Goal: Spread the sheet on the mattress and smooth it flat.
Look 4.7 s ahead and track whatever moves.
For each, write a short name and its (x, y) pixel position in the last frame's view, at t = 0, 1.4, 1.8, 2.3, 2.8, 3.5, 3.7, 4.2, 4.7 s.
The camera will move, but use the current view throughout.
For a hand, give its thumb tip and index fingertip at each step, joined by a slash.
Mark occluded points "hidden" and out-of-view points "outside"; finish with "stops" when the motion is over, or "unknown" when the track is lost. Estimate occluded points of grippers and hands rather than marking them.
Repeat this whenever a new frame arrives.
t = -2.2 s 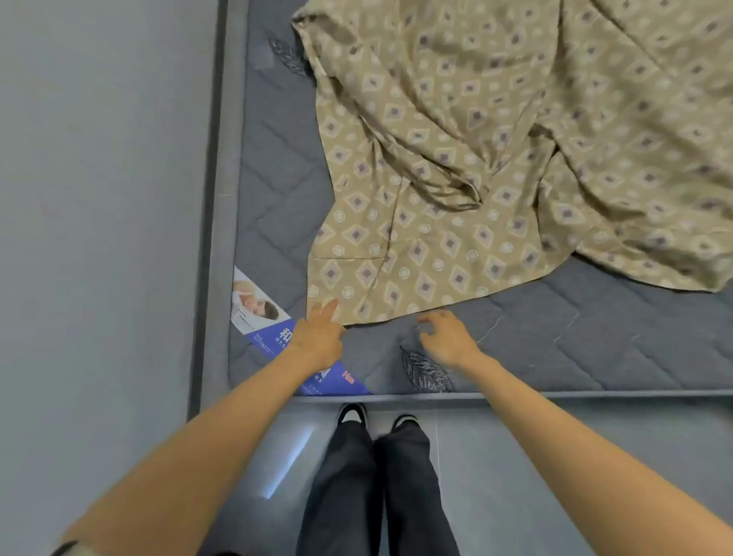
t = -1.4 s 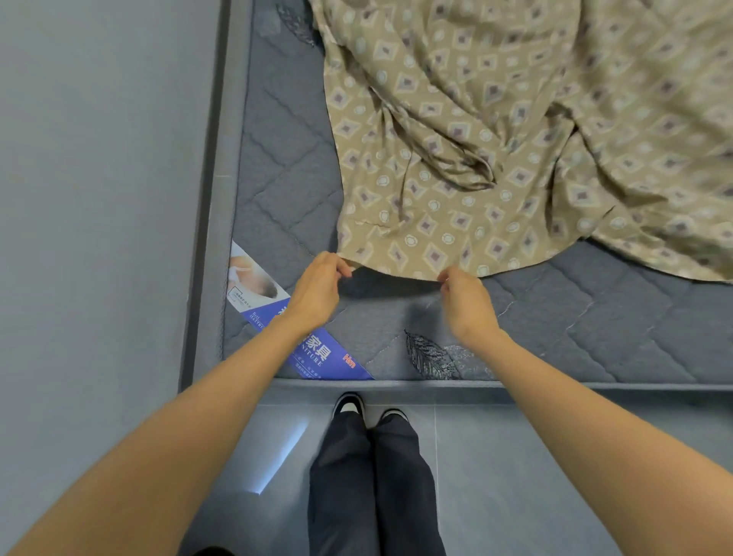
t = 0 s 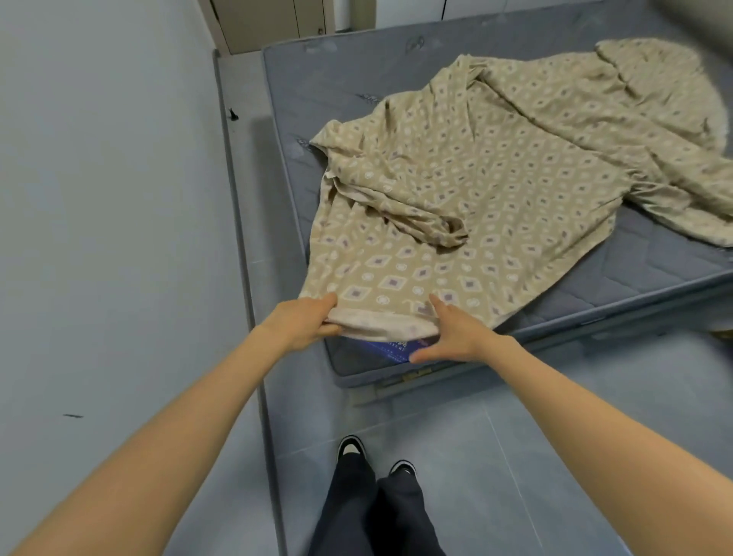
beige diamond-patterned bed sheet: (521, 178) (498, 180) (498, 180) (498, 180) (498, 180) (498, 180) (469, 201) (481, 185) (503, 144)
left hand: (340, 327)/(329, 310) (321, 297)/(328, 288) (274, 187)/(284, 184) (265, 118)/(277, 120) (301, 80)/(310, 86) (339, 121)/(336, 129) (346, 133)/(341, 140) (385, 76)/(384, 95) (369, 29)/(383, 31)
right hand: (412, 355)/(428, 301) (406, 310)/(400, 307) (370, 220)/(366, 218) (344, 169)/(342, 171) (356, 142)/(354, 148) (361, 151)/(362, 155) (361, 162)/(363, 166) (356, 142)/(368, 149) (386, 70)/(385, 73)

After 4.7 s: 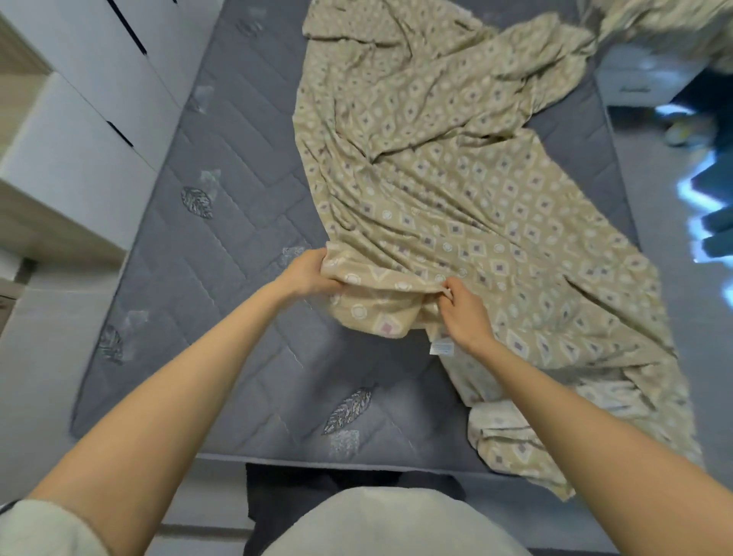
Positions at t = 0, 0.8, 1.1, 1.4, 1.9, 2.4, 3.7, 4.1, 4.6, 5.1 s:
beige diamond-patterned bed sheet: (470, 189) (399, 196) (387, 204) (352, 202) (304, 214) (260, 219) (106, 241) (80, 245) (90, 267) (133, 263)
left hand: (347, 287)/(345, 265) (120, 292)/(128, 269) (68, 290)/(125, 273) (35, 271)/(58, 267) outside outside outside outside outside outside
right hand: (446, 295)/(438, 296) (191, 345)/(214, 338) (212, 356)/(223, 353) (148, 353)/(163, 357) (7, 403)/(67, 385) outside outside outside outside outside

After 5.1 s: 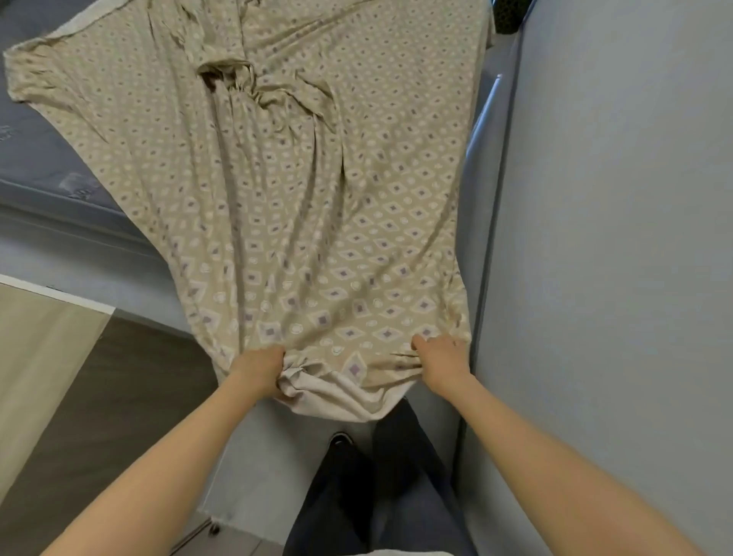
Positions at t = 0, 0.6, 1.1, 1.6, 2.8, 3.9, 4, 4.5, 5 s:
beige diamond-patterned bed sheet: (292, 149) (277, 150) (277, 122) stops
left hand: (293, 394)/(276, 361) (293, 336)/(299, 331) (286, 209)/(291, 206) (321, 102)/(325, 101) outside outside outside outside outside
right hand: (431, 361)/(419, 341) (416, 344)/(407, 334) (390, 240)/(379, 232) (422, 132)/(411, 124) outside outside outside outside outside

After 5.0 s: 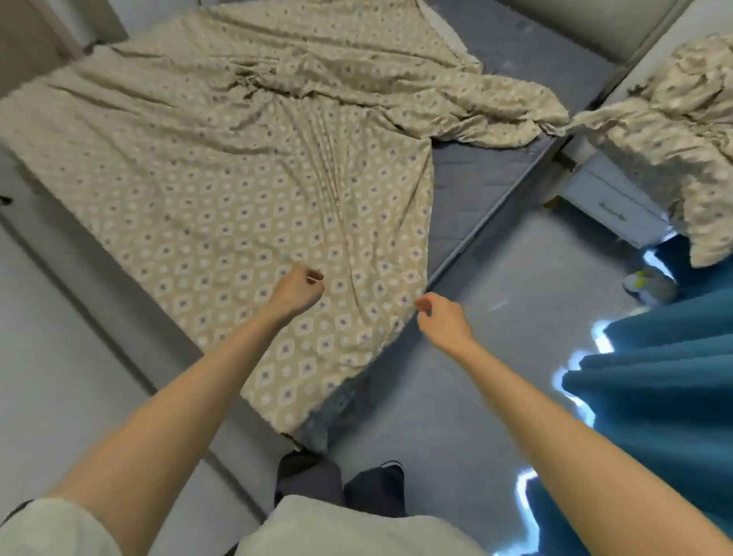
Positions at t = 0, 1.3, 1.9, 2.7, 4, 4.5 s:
beige diamond-patterned bed sheet: (275, 155) (328, 243) (356, 305) (386, 337) (352, 339) (354, 344)
left hand: (320, 281)/(320, 275) (348, 376)/(328, 357) (341, 364)/(338, 370) (351, 406)/(340, 408) (286, 453)/(281, 453) (285, 442)/(266, 429)
right hand: (425, 312)/(416, 301) (393, 338)/(370, 323) (370, 323)/(367, 320) (387, 373)/(391, 376) (349, 386)/(336, 377) (354, 380)/(339, 372)

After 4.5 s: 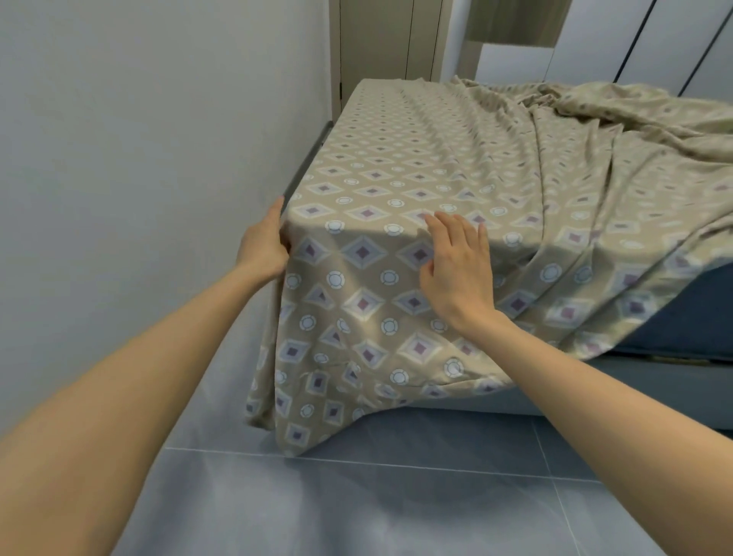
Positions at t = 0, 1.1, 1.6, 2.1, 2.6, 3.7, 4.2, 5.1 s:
beige diamond-patterned bed sheet: (493, 172) (493, 161) (516, 167) (563, 169) (605, 163) (611, 189) (576, 171) (523, 171)
left hand: (279, 240)/(282, 205) (293, 225)/(309, 179) (347, 242)/(366, 216) (505, 244)/(509, 211) (532, 252)/(528, 220) (533, 287)/(531, 279) (363, 205)/(312, 178) (280, 287)/(272, 284)
right hand: (438, 257)/(430, 211) (437, 238)/(443, 252) (462, 273)/(457, 267) (634, 279)/(637, 229) (693, 259)/(668, 249) (628, 369)/(635, 365) (490, 235)/(479, 223) (429, 255)/(430, 225)

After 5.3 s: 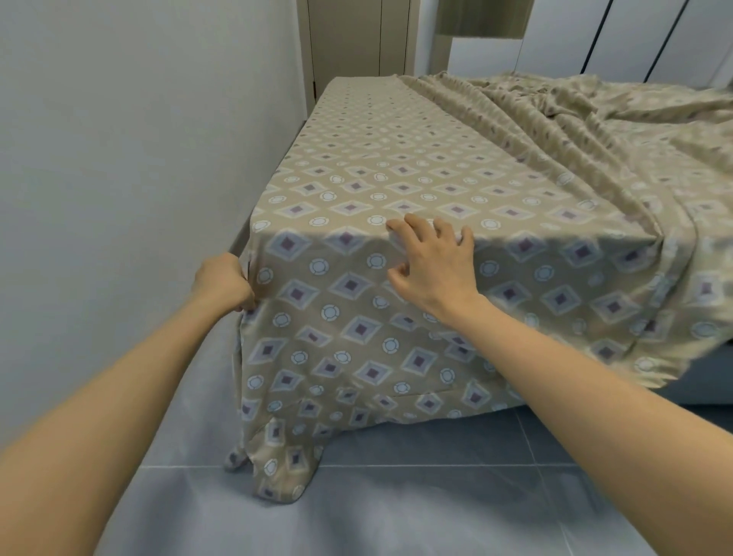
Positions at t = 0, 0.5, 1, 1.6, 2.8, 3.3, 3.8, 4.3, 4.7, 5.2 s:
beige diamond-patterned bed sheet: (481, 172) (491, 173) (498, 180) (482, 216) (495, 267) (477, 288) (446, 303) (417, 304) (410, 314) (394, 316)
left hand: (249, 309)/(241, 306) (333, 239)/(330, 209) (334, 257)/(337, 245) (451, 394)/(447, 366) (479, 428)/(482, 383) (480, 452)/(473, 419) (447, 434)/(459, 415) (362, 450)/(367, 459) (363, 404)/(370, 410) (315, 436)/(323, 429)
right hand: (398, 267)/(393, 227) (454, 236)/(452, 239) (452, 258)/(452, 258) (533, 407)/(532, 404) (603, 429)/(560, 424) (551, 434)/(554, 463) (518, 444)/(514, 454) (472, 436)/(475, 441) (432, 432)/(432, 429) (423, 446)/(425, 448)

